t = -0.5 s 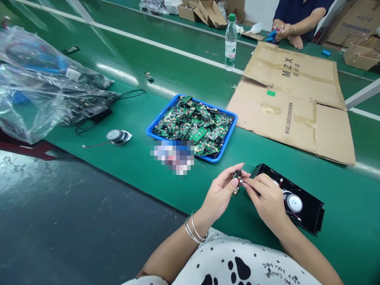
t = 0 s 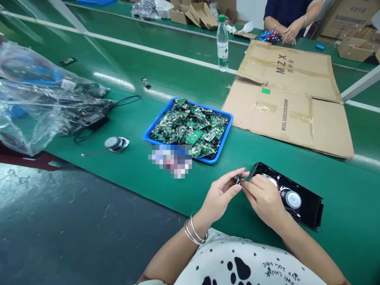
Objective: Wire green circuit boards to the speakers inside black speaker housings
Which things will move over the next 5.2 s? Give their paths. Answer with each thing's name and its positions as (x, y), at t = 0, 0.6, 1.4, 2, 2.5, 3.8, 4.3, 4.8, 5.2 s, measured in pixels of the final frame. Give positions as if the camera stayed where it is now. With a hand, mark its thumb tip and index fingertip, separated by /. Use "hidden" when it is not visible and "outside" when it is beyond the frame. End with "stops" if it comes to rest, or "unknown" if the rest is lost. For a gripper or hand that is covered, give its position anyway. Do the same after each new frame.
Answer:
small green circuit board: (237, 180) (243, 189) (265, 195) (274, 188) (272, 188) (269, 187) (268, 187) (276, 187) (274, 189)
left hand: (242, 188)/(244, 170) (246, 198)/(248, 184) (267, 200)/(267, 191) (276, 192)/(272, 183) (275, 193)/(278, 185) (270, 192)/(278, 187) (271, 191)/(272, 184) (277, 194)/(275, 184) (278, 195)/(280, 186)
right hand: (244, 184)/(242, 192) (254, 193)/(248, 190) (298, 210)/(290, 210) (292, 193)/(288, 193) (280, 192)/(273, 196) (277, 192)/(273, 185) (275, 190)/(270, 184) (288, 201)/(279, 197) (286, 195)/(278, 198)

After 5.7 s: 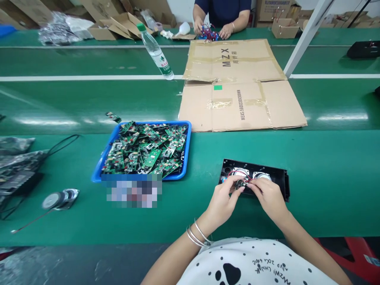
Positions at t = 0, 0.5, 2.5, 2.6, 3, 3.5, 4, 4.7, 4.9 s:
left hand: (242, 189)/(245, 180) (244, 187)/(245, 180) (152, 208)/(149, 198) (156, 206)/(153, 197) (152, 208)/(143, 200) (156, 205)/(152, 195) (154, 204)/(144, 196) (158, 202)/(150, 193) (157, 203)/(151, 194)
right hand: (250, 184)/(249, 186) (252, 182)/(250, 176) unknown

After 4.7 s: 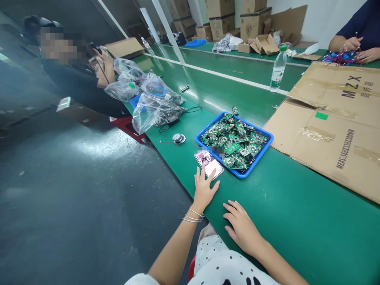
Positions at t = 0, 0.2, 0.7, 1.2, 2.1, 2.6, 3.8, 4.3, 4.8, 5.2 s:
left hand: (218, 180)/(217, 169) (217, 181)/(217, 171) (216, 181)/(214, 171) (220, 178)/(216, 167) (211, 178)/(210, 171) (213, 177)/(209, 167) (217, 179)/(216, 169) (214, 178)/(214, 171) (210, 177)/(208, 170) (210, 176)/(206, 169)

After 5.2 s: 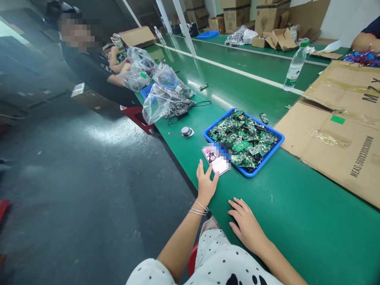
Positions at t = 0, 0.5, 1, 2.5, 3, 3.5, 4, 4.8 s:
left hand: (217, 172)/(213, 164) (221, 172)/(217, 161) (224, 170)/(221, 161) (225, 165)/(221, 155) (225, 165)/(221, 155) (208, 163)/(202, 154) (214, 164)/(208, 154) (214, 165)/(214, 156)

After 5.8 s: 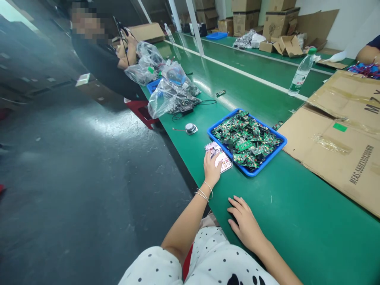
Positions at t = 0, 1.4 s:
left hand: (220, 161)/(220, 153) (212, 157)/(215, 154)

